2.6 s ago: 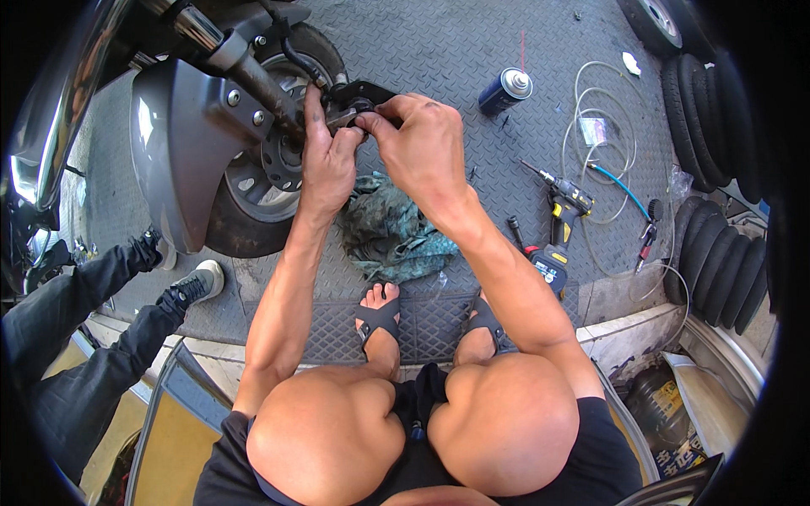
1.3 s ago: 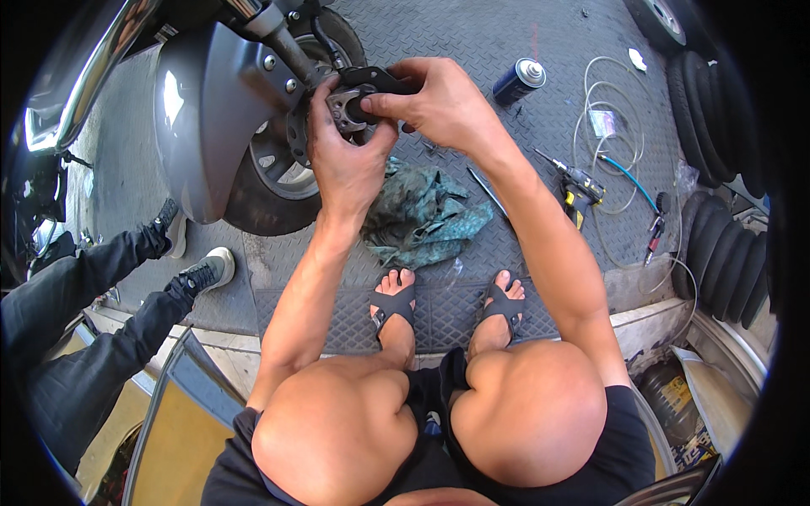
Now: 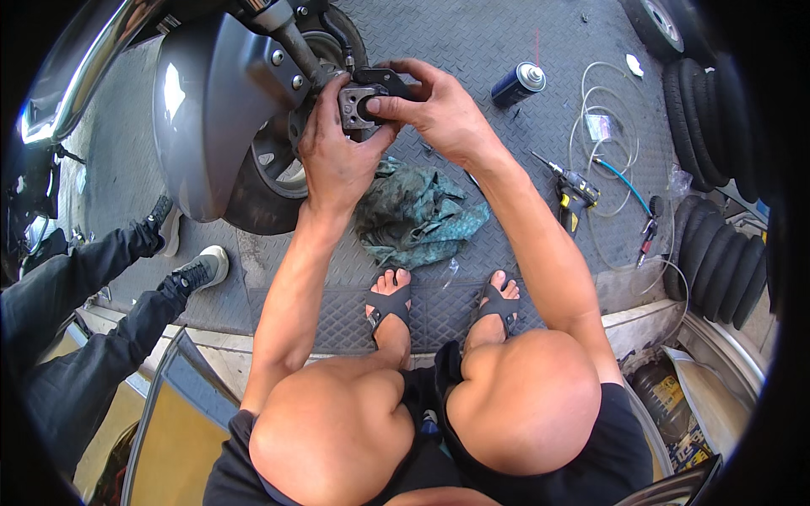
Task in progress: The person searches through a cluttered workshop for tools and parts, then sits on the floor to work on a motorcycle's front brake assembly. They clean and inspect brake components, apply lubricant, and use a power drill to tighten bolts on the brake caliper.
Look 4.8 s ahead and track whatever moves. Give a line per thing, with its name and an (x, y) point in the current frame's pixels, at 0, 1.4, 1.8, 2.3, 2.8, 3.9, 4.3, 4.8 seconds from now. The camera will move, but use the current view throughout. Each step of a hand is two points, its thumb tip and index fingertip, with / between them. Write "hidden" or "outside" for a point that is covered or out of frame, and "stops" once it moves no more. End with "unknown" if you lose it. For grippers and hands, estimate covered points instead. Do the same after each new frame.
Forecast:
brake caliper with black bracket: (363, 102) (353, 101) (350, 98) (362, 93) (353, 41) (365, 91) (377, 92) (378, 90)
metal brake pad pin: hidden hidden hidden hidden hidden hidden (462, 126) (399, 85)
left hand: (391, 118)/(345, 75) (358, 100)/(338, 90) (354, 106)/(338, 83) (335, 96)/(353, 79) (328, 34)/(378, 27) (322, 61)/(374, 51) (339, 58)/(358, 55) (346, 59)/(369, 61)
right hand: (370, 108)/(376, 78) (388, 116)/(382, 78) (386, 118)/(383, 86) (424, 96)/(420, 84) (413, 227)/(423, 223) (481, 161)/(488, 158) (466, 128)/(466, 122) (411, 98)/(416, 85)

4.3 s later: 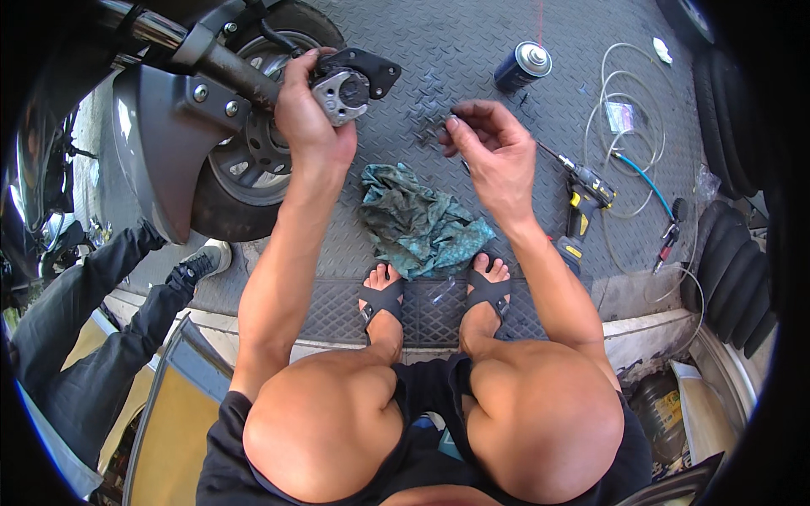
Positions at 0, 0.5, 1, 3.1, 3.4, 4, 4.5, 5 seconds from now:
brake caliper with black bracket: (348, 89) (347, 87) (339, 89) (345, 94) (344, 94) (347, 94) (321, 102) (338, 102)
metal brake pad pin: (447, 121) (348, 90) (338, 100) (344, 116) (341, 119) (348, 109) (317, 103) (380, 115)
left hand: (302, 57)/(324, 50) (309, 58)/(336, 55) (312, 59)/(335, 58) (305, 71)/(330, 61) (311, 77)/(331, 66) (311, 72)/(334, 63) (285, 69)/(323, 60) (294, 76)/(329, 60)
right hand: (450, 125)/(452, 116) (363, 104)/(368, 88) (346, 110)/(347, 86) (347, 128)/(365, 97) (343, 133)/(365, 97) (351, 118)/(366, 98) (328, 110)/(336, 80) (395, 104)/(394, 95)

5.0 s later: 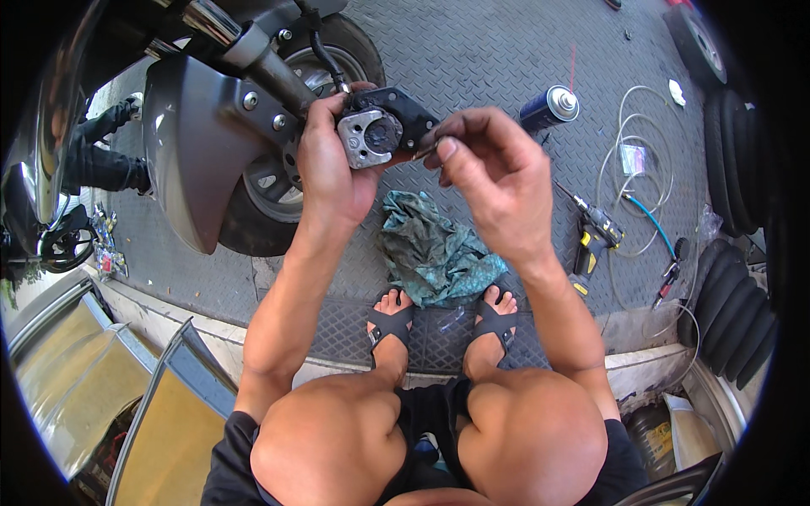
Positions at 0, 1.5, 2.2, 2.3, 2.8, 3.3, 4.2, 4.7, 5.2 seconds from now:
brake caliper with black bracket: (377, 129) (352, 155) (316, 104) (333, 96) (320, 60) (322, 27) (342, 140) (329, 141) (328, 132)
metal brake pad pin: (425, 152) (381, 216) (566, 208) (571, 235) (558, 174) outside (433, 133) (359, 127) (333, 132)
left hand: (335, 96)/(371, 85) (312, 118)/(338, 106) (271, 107)/(316, 83) (279, 97)/(329, 73) (347, 90)/(325, 39) (317, 25)/(312, 31) (363, 149)/(305, 111) (358, 166)/(295, 106) (353, 173)/(294, 100)
right hand: (442, 143)/(439, 133) (389, 216)/(394, 186) (589, 205)/(576, 199) (591, 234)/(579, 229) (574, 163)/(568, 159) outside (436, 138)/(433, 113) (376, 137)/(370, 101) (360, 135)/(354, 110)

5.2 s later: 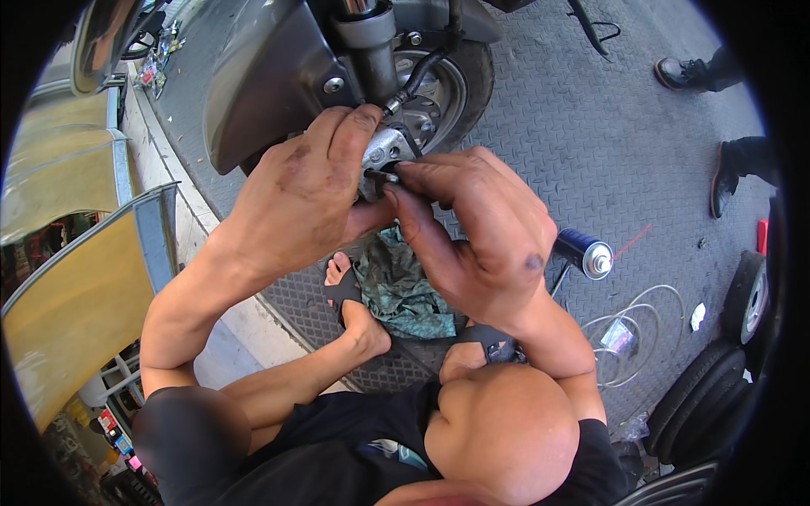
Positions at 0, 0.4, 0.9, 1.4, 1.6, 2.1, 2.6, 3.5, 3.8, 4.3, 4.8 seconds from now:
brake caliper with black bracket: (386, 153) (395, 154) (380, 149) (375, 135) (384, 139) (477, 165) (522, 156) (479, 139) (475, 156) (506, 165) (504, 167)
metal brake pad pin: (382, 176) (391, 182) hidden hidden hidden hidden (515, 190) (494, 172) hidden hidden hidden
left hand: (381, 198)/(378, 106) (378, 191)/(379, 109) (370, 186)/(382, 108) (357, 170)/(378, 117) (368, 166)/(393, 119) (443, 208)/(442, 132) (498, 91)/(532, 110) (472, 92)/(491, 108) (466, 103)/(482, 114) (497, 107)/(512, 124) (481, 108)/(504, 125)
right hand: (404, 192)/(412, 175) (402, 209)/(415, 201) (415, 212)/(427, 190) (391, 224)/(398, 217) (397, 205)/(400, 209) (444, 234)/(455, 219) (516, 214)/(526, 221) (497, 183)/(495, 204) (566, 278)/(572, 275) (564, 283)/(568, 282) (541, 280)/(549, 270)

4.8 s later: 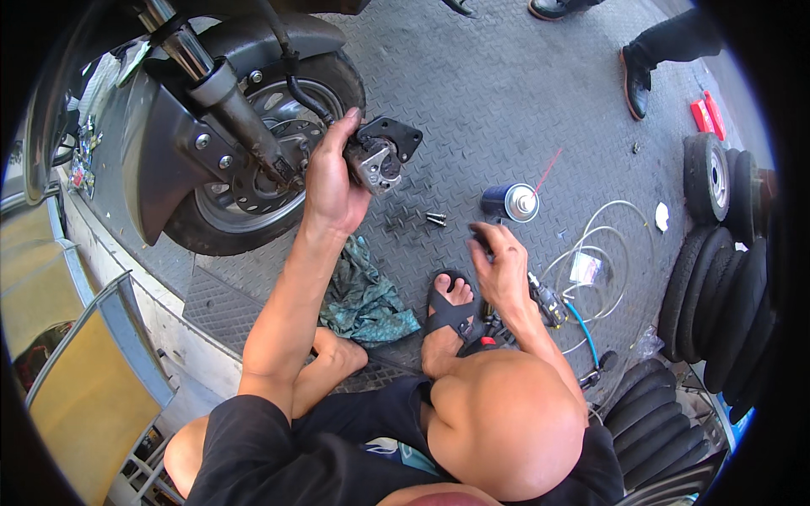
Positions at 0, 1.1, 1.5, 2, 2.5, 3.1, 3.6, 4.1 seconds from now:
brake caliper with black bracket: (381, 154) (369, 154) (374, 158) (350, 181) (347, 185) (361, 172) (365, 158) (362, 155)
metal brake pad pin: (480, 237) hidden hidden hidden hidden (435, 202) (375, 169) (360, 175)
left hand: (341, 112)/(367, 118) (335, 107)/(373, 117) (342, 111)/(374, 118) (318, 123)/(345, 131) (320, 128)/(337, 135) (326, 123)/(357, 130) stops
right hand: (473, 244)/(476, 232) (381, 183)/(391, 162) (436, 119)/(420, 106) (367, 206)/(343, 147) (359, 210)/(354, 157) (437, 173)/(436, 122) (385, 183)/(389, 166) (371, 184)/(382, 175)

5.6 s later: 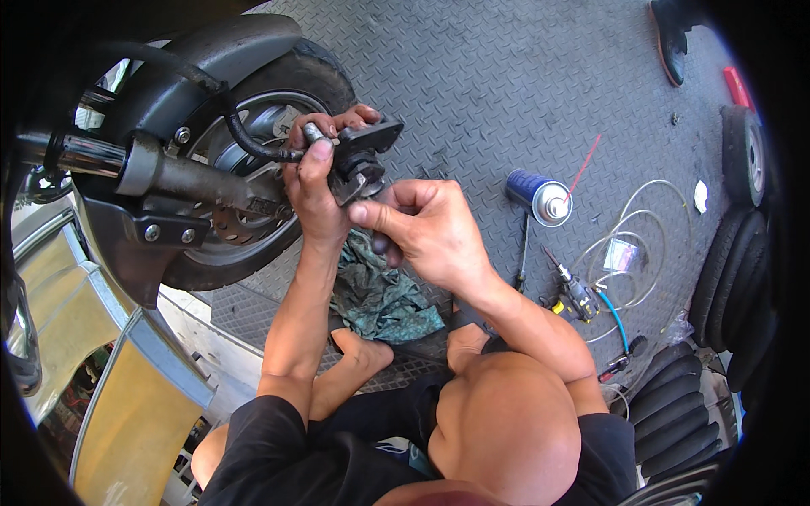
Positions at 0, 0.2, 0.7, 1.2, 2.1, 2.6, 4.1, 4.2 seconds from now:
brake caliper with black bracket: (358, 157) (359, 158) (360, 161) (366, 161) (365, 173) (358, 181) (348, 170) (347, 171)
cordless impact driver: (573, 295) (573, 295) (573, 295) (565, 301) (561, 332) (540, 307) (502, 318) (501, 318)
left hand: (323, 146)/(331, 130) (326, 144)/(334, 128) (311, 142)/(340, 124) (314, 119)/(346, 110) (319, 127)/(348, 128) (327, 133)/(338, 134) (321, 130)/(331, 138) (320, 131)/(330, 140)
right hand: (353, 206)/(376, 237) (352, 213)/(396, 234) (344, 213)/(381, 226) (549, 314)/(555, 316) (526, 334)/(531, 296) (508, 333)/(509, 297) (465, 322)/(468, 299) (464, 322)/(467, 299)

